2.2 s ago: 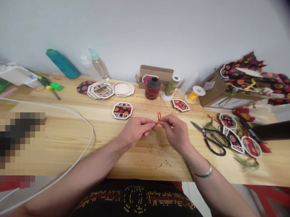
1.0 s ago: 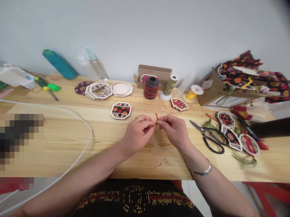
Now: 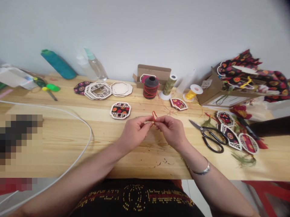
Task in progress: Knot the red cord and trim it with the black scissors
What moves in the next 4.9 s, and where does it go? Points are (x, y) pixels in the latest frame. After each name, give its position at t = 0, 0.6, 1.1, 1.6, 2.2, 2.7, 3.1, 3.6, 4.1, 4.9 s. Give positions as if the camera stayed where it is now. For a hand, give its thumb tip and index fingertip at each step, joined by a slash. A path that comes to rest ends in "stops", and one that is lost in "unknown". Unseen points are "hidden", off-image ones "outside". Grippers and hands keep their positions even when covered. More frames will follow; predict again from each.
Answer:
left hand: (151, 124)/(155, 117) (151, 125)/(158, 122) (153, 125)/(158, 124) (155, 125)/(157, 127) (155, 124)/(157, 125) (154, 122)/(156, 125) (154, 123)/(156, 124) (156, 126)/(156, 125) (157, 126)/(157, 126) (153, 128)/(158, 127)

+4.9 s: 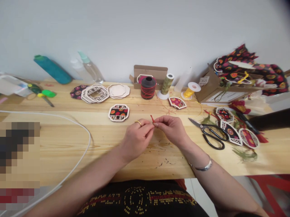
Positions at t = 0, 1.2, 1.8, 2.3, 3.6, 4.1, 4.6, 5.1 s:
left hand: (152, 129)/(158, 127) (153, 126)/(156, 123) (151, 126)/(154, 128) (152, 122)/(152, 124) (155, 125)/(154, 126) (153, 123)/(154, 124) (152, 123)/(155, 123) (153, 121)/(152, 122)

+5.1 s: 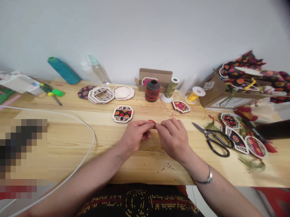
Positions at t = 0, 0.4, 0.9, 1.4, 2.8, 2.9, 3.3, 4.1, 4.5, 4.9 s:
red cord: (152, 122) (152, 120) (151, 120) (160, 121) (157, 130) (160, 133) (158, 132) (167, 130) (159, 132) (159, 133)
left hand: (157, 124)/(156, 125) (156, 122)/(155, 124) (155, 122)/(155, 125) (159, 129)/(160, 134) (158, 130)/(157, 135) (158, 130)/(157, 135) (157, 132)/(156, 135) (155, 121)/(157, 120) (159, 126)/(157, 122) (157, 126)/(157, 123)
right hand: (159, 128)/(156, 128) (156, 133)/(153, 127) (157, 130)/(154, 129) (159, 124)/(161, 128) (162, 126)/(156, 120) (162, 127)/(158, 125) (161, 130)/(158, 131) (162, 122)/(163, 125) (157, 125)/(157, 128) (158, 126)/(158, 130)

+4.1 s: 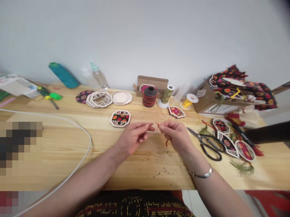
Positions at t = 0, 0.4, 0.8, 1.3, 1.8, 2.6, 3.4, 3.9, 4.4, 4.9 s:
red cord: (163, 134) (156, 136) (156, 137) (154, 139) (154, 148) (148, 154) (154, 131) (154, 130) (148, 131) (149, 130)
left hand: (151, 125)/(154, 125) (155, 130)/(154, 126) (154, 130)/(153, 127) (153, 128)/(153, 127) (159, 137)/(159, 135) (158, 134)/(159, 134) (156, 131)/(158, 130) (155, 132)/(158, 131) (154, 129)/(153, 129) (153, 129)/(153, 130)
right hand: (159, 126)/(159, 129) (154, 130)/(154, 132) (154, 130)/(155, 134) (153, 130)/(153, 127) (156, 135)/(155, 132) (154, 132)/(153, 133) (157, 128)/(157, 132) (157, 128)/(158, 133) (183, 118)/(180, 124) (199, 135)/(196, 133)

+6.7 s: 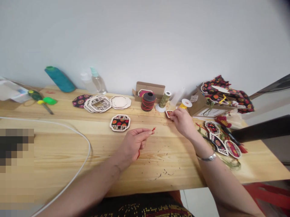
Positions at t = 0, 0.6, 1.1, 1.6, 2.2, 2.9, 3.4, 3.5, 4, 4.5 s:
red cord: (150, 133) (149, 134) (143, 127) (142, 126) (149, 128) (153, 131) (153, 132) (152, 131) (148, 129) (146, 126)
thin red thread with needle: (169, 118) (181, 53) hidden hidden (164, 120) (159, 124) (159, 126) (158, 125) (156, 131) (161, 129)
left hand: (155, 132)/(154, 134) (153, 131)/(153, 134) (147, 126)/(146, 128) (146, 124)/(145, 126) (153, 128)/(154, 127) (156, 132)/(156, 132) (155, 132)/(156, 133) (154, 131)/(155, 132) (151, 128)/(152, 129) (149, 126)/(148, 125)
right hand: (172, 116)/(170, 118) (201, 31)/(194, 34) unknown

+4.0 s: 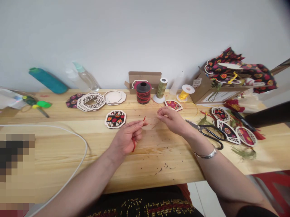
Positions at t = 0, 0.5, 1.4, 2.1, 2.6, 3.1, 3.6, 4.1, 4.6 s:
red cord: (142, 123) (139, 121) (148, 127) (147, 125) (149, 129) (149, 127) (150, 130) (150, 131) (153, 136)
thin red thread with needle: (152, 124) (154, 123) (153, 120) (152, 122) (154, 125) (153, 124) (155, 123) (155, 123) (154, 132)
left hand: (145, 123)/(147, 123) (143, 120)/(143, 119) (151, 128)/(152, 129) (149, 125)/(150, 126) (151, 128)/(152, 129) (150, 127)/(151, 128) (152, 130)/(153, 131) (151, 131)/(153, 133) (154, 138)/(157, 139)
right hand: (158, 116)/(159, 120) (165, 124)/(168, 128) (156, 116)/(152, 110) (153, 123)/(152, 126) (154, 130)/(154, 131) (156, 127)/(153, 130) (157, 127)/(153, 129) (156, 128)/(153, 131) (155, 128)/(149, 130)

